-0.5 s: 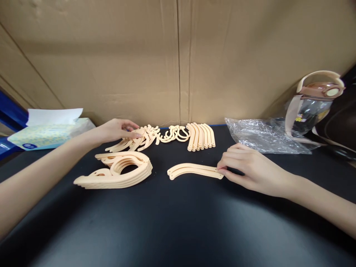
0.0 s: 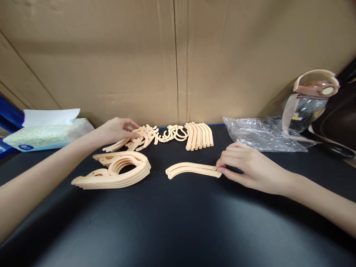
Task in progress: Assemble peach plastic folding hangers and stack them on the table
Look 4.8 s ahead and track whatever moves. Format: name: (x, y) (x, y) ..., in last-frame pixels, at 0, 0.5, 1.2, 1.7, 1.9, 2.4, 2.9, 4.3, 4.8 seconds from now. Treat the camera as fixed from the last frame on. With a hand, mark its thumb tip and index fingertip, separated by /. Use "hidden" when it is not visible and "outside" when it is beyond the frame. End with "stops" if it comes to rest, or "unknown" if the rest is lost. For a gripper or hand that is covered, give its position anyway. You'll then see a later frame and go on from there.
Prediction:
pair of peach notched hanger end pieces: (129, 137) (149, 157) (204, 210) (203, 204) (201, 202) (200, 196) stops
right hand: (220, 168)/(219, 173) (220, 167)/(221, 172) (205, 236)/(223, 233) (207, 217)/(217, 216) (206, 213)/(216, 214) (204, 201)/(212, 212) (206, 196)/(222, 205) (236, 194)/(244, 202) (233, 193)/(242, 204)

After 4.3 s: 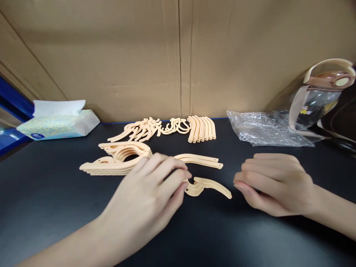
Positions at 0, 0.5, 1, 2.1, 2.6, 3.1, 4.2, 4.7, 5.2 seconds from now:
peach hanger hook: (165, 130) (165, 130) (165, 130) (169, 188) (167, 199) (168, 199) (167, 199) (165, 201) (161, 205)
left hand: (182, 180)/(187, 180) (163, 126)/(161, 129) (169, 134)/(163, 133) (162, 198)/(155, 207) (158, 211)/(151, 221) (162, 214)/(149, 220) (146, 182)/(113, 209) (125, 160)/(84, 203) (120, 158)/(76, 203)
right hand: (236, 181)/(243, 190) (233, 180)/(241, 192) (234, 180)/(240, 191) (228, 178)/(231, 189) (223, 167)/(231, 178) (223, 167)/(231, 177) (211, 169)/(209, 170) (163, 172)/(170, 176) (158, 179)/(170, 186)

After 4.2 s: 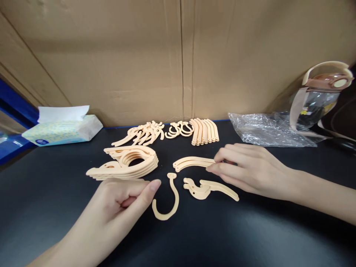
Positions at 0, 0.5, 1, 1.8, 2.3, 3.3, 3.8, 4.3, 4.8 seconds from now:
peach curved hanger arm: (200, 164) (200, 164) (200, 164) (200, 164) (200, 164) (202, 168) (202, 167) (211, 167) (195, 202)
peach hanger hook: (176, 202) (174, 205) (170, 209) (222, 159) (218, 142) (216, 145) (219, 143) (227, 134) (222, 138)
left hand: (155, 186)/(125, 214) (137, 164)/(96, 209) (131, 162)/(88, 208) (162, 180)/(118, 215) (167, 187)/(127, 216) (172, 180)/(176, 173) (180, 174)/(172, 177) (175, 166)/(176, 169) (182, 159)/(183, 162)
right hand: (218, 171)/(216, 172) (170, 175)/(177, 179) (165, 183)/(178, 190) (216, 156)/(212, 159) (213, 151)/(212, 150) (212, 158)/(210, 151) (214, 155)/(214, 151) (219, 147)/(219, 140) (215, 150)/(218, 147)

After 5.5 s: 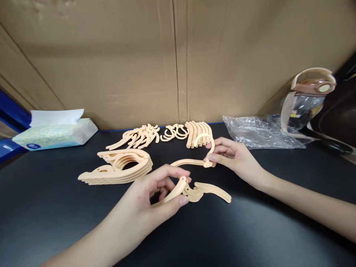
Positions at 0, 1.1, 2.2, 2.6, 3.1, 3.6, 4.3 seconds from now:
peach curved hanger arm: (169, 199) (165, 209) (161, 208) (160, 205) (163, 197) (166, 193) (179, 197)
peach hanger hook: (212, 143) (212, 143) (212, 144) (212, 144) (211, 144) (209, 159) (208, 156)
left hand: (189, 194)/(189, 179) (193, 204)/(189, 202) (192, 196)/(184, 199) (188, 190)/(185, 187) (180, 192)/(185, 183) (176, 192)/(188, 188) (181, 199)/(187, 202)
right hand: (207, 156)/(209, 150) (208, 156)/(209, 151) (207, 156)/(208, 151) (207, 157)/(208, 151) (205, 159)/(207, 152) (203, 179)/(206, 170) (203, 173)/(203, 163)

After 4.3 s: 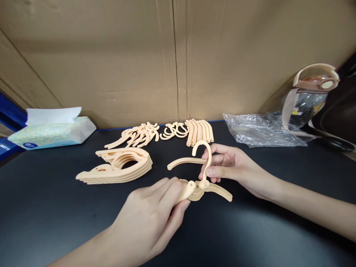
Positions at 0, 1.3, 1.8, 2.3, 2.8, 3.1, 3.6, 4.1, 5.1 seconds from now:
peach curved hanger arm: (179, 197) (185, 196) (175, 194) (175, 194) (174, 195) (173, 196) (172, 197) (172, 200) (184, 196)
left hand: (182, 199)/(187, 202) (184, 200)/(193, 197) (185, 200)/(200, 188) (186, 203)/(199, 189) (183, 201)/(196, 188) (179, 200)/(195, 186) (175, 200)/(192, 186) (180, 197)/(191, 193) (184, 198)/(190, 190)
right hand: (204, 172)/(204, 162) (204, 170)/(205, 159) (204, 174)/(206, 166) (203, 173)/(206, 166) (202, 175)/(206, 166) (203, 173)/(207, 165) (201, 178)/(209, 163) (199, 178)/(208, 163) (202, 172)/(208, 163)

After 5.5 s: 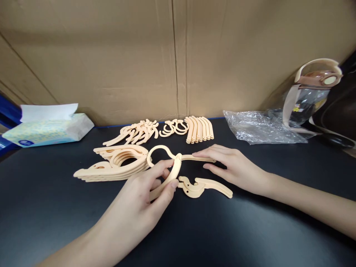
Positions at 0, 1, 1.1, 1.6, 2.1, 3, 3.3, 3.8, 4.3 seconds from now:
peach curved hanger arm: (158, 191) (147, 204) (147, 205) (148, 214) (149, 217) (150, 216) (151, 218) (154, 218) (158, 213)
peach curved hanger arm: (192, 157) (213, 166) (211, 168) (204, 174) (204, 176) (204, 181) (204, 183) (206, 187) (207, 186)
peach hanger hook: (162, 148) (164, 140) (165, 142) (174, 148) (181, 153) (182, 155) (183, 156) (185, 156) (186, 155)
left hand: (176, 179)/(181, 167) (170, 156)/(180, 154) (171, 157)/(182, 157) (177, 162)/(188, 161) (184, 168)/(195, 168) (186, 173)/(191, 178) (186, 176)/(191, 180) (190, 181)/(190, 189) (190, 180)/(192, 184)
right hand: (206, 165)/(192, 156) (204, 167)/(205, 164) (203, 170)/(205, 166) (201, 176)/(200, 172) (200, 180)/(203, 174) (200, 184)/(207, 179) (199, 185)/(208, 180) (200, 191)/(212, 186) (200, 190)/(212, 185)

